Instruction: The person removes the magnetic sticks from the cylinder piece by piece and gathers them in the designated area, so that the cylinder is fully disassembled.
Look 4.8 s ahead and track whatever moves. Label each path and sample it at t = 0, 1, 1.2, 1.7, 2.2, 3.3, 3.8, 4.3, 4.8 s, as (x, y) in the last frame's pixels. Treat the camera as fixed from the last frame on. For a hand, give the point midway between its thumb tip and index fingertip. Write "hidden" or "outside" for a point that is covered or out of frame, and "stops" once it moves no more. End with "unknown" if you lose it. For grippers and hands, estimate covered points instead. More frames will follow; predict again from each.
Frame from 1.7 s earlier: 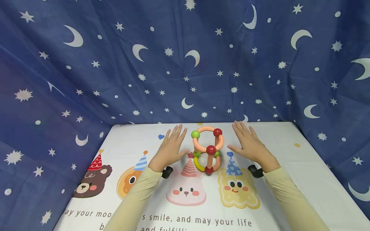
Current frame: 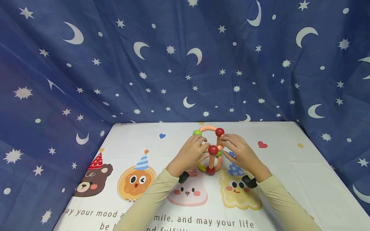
right hand: (220, 147) (213, 152) (211, 151) (211, 152) (213, 151) (220, 146) (223, 144) (222, 143) (214, 150)

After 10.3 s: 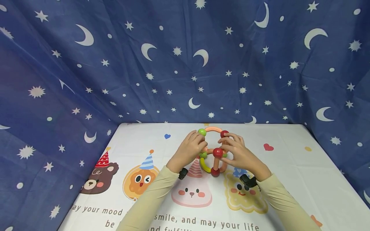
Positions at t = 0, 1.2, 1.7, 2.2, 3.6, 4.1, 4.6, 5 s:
curved peach magnetic stick: (204, 146) (201, 143) (201, 144) (202, 145) (173, 149) (163, 155) (160, 159) (159, 159)
left hand: (204, 146) (200, 144) (198, 140) (200, 141) (171, 146) (161, 150) (157, 155) (158, 153)
right hand: (219, 156) (205, 133) (202, 134) (202, 135) (217, 133) stops

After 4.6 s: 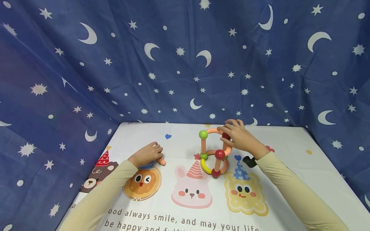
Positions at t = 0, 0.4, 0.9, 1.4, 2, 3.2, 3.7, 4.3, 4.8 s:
curved peach magnetic stick: (160, 159) (159, 159) (163, 157) (165, 152) (166, 147) (167, 139) stops
left hand: (158, 155) (159, 154) (163, 160) (163, 154) (163, 147) (163, 137) (181, 135) (216, 153) (218, 154)
right hand: (219, 135) (218, 136) (218, 136) (218, 136) (218, 136) (218, 135) (224, 138) (230, 148) (229, 148)

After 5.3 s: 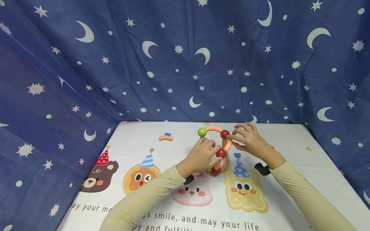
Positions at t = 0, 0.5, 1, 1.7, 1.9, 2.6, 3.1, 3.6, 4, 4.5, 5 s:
curved peach magnetic stick: (229, 144) (229, 144) (228, 142) (228, 142) (228, 142) (229, 143) (230, 142) (231, 142) (227, 143) (218, 140) (208, 141)
left hand: (219, 153) (219, 153) (226, 147) (225, 144) (224, 144) (224, 145) (224, 146) (223, 144) (219, 144) (211, 140) (203, 141)
right hand: (230, 141) (228, 140) (227, 139) (224, 136) stops

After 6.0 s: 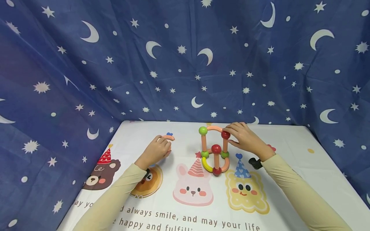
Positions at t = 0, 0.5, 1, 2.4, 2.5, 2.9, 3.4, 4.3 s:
curved peach magnetic stick: (168, 153) (166, 156) (164, 154) (166, 143) stops
left hand: (169, 147) (166, 154) (162, 151) (163, 141) (164, 140) (188, 132) (208, 130) (214, 130)

